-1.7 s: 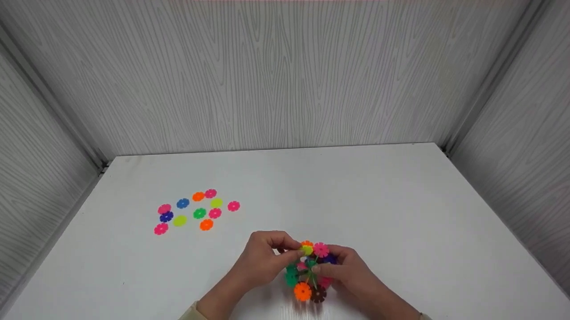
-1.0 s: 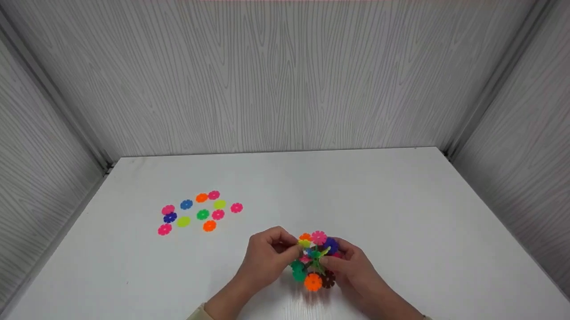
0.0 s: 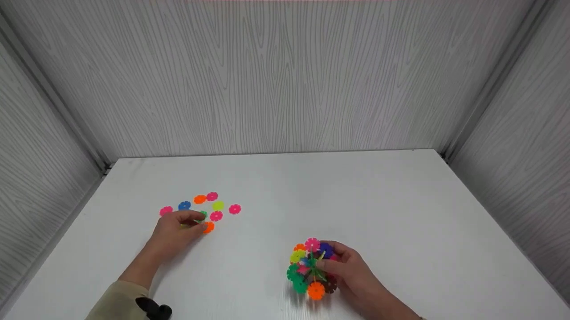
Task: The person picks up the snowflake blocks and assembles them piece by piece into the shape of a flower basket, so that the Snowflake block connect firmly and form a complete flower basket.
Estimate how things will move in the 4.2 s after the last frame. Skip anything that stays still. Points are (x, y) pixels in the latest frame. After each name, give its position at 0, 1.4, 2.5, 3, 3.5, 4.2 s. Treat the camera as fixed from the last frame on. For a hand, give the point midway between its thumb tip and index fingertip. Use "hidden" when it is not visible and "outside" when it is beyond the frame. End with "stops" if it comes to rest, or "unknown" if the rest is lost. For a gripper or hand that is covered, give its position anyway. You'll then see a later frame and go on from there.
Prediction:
yellow snowflake block: (298, 256) (292, 269) (291, 264) (291, 266) stops
orange snowflake block: (208, 228) (308, 252) (299, 241) (296, 248) (294, 252) (293, 254)
left hand: (203, 217) (305, 246) (298, 238) (236, 214) (164, 213) (168, 226)

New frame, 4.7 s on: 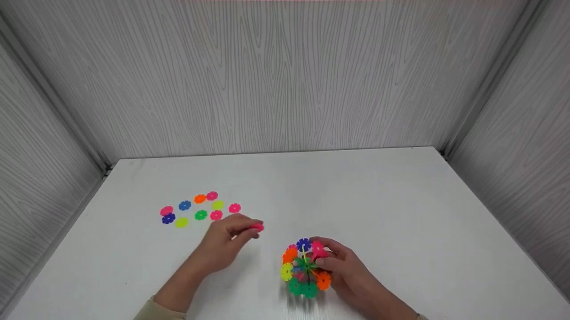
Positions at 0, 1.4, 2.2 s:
pink snowflake block: (257, 228) (295, 241) (295, 249)
left hand: (258, 225) (295, 236) (267, 220)

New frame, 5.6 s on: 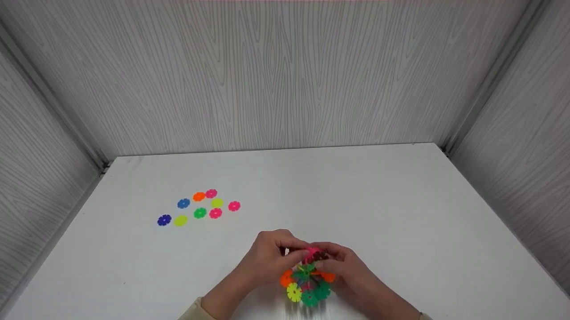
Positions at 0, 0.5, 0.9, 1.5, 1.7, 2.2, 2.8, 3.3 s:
multicolored snowflake block basket: (307, 276) (314, 256) (315, 246) (308, 241) (309, 240) (320, 225) (325, 220) (325, 220)
yellow snowflake block: (295, 292) (298, 266) (299, 253) (289, 241) (290, 235) (304, 221) (309, 217) (309, 216)
orange snowflake block: (287, 279) (294, 246) (297, 238) (290, 227) (293, 223) (307, 210) (312, 206) (312, 206)
pink snowflake block: hidden (302, 236) (307, 227) (301, 220) (304, 218) (317, 206) (321, 202) (320, 202)
pink snowflake block: (311, 252) (318, 233) (322, 226) (316, 221) (318, 223) (329, 210) (333, 206) (332, 205)
left hand: (307, 245) (301, 230) (304, 241) (291, 229) (292, 224) (304, 211) (309, 207) (293, 205)
right hand: (307, 248) (317, 233) (323, 223) (320, 227) (319, 228) (331, 216) (335, 210) (341, 204)

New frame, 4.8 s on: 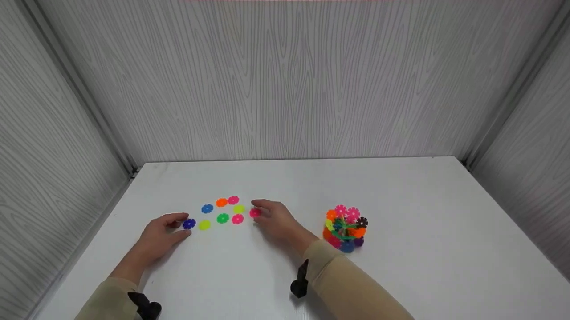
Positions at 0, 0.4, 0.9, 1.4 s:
dark blue snowflake block: (189, 223) (193, 226) (193, 227) (223, 231)
pink snowflake block: (255, 212) (260, 220) (267, 235) (289, 250)
left hand: (187, 219) (187, 220) (192, 224) (224, 225)
right hand: (250, 207) (250, 216) (256, 235) (275, 248)

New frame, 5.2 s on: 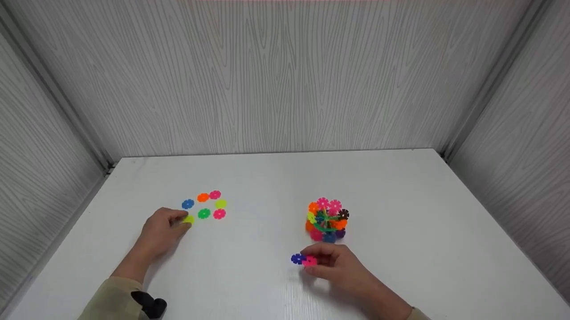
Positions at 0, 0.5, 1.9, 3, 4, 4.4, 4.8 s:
dark blue snowflake block: (298, 259) (299, 258) (299, 257) (308, 256) stops
pink snowflake block: (310, 261) (311, 260) (310, 260) (322, 256) stops
yellow snowflake block: (188, 220) (239, 237) (285, 257) (297, 257) stops
green snowflake block: (204, 213) (204, 213) (204, 213) (204, 213) (277, 250) (287, 255) (289, 257)
left hand: (185, 215) (236, 227) (290, 253) (200, 206) (274, 242) (286, 251) (288, 254)

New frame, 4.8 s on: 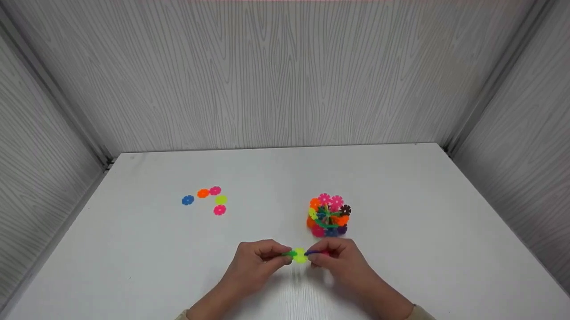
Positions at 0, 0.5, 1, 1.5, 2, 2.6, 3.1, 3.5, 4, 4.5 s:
pink snowflake block: (325, 252) (328, 248) (325, 252) (327, 249) (326, 255) (326, 278) (327, 272) (327, 274) hidden hidden
yellow snowflake block: (300, 255) (303, 248) (301, 252) (303, 249) (301, 254) (312, 254) (313, 251) (313, 252) (314, 250) hidden
green snowflake block: (290, 254) (289, 253) (293, 257) (292, 253) (294, 257) (301, 257) (302, 254) (302, 255) (305, 255) (306, 252)
pink snowflake block: (220, 210) (220, 210) (220, 210) (220, 210) (220, 210) (220, 210) (220, 210) (220, 210) (276, 240) (292, 253)
left hand: (289, 251) (286, 247) (292, 253) (291, 251) (292, 256) (292, 251) (214, 203) (217, 205) (273, 231) (291, 246)

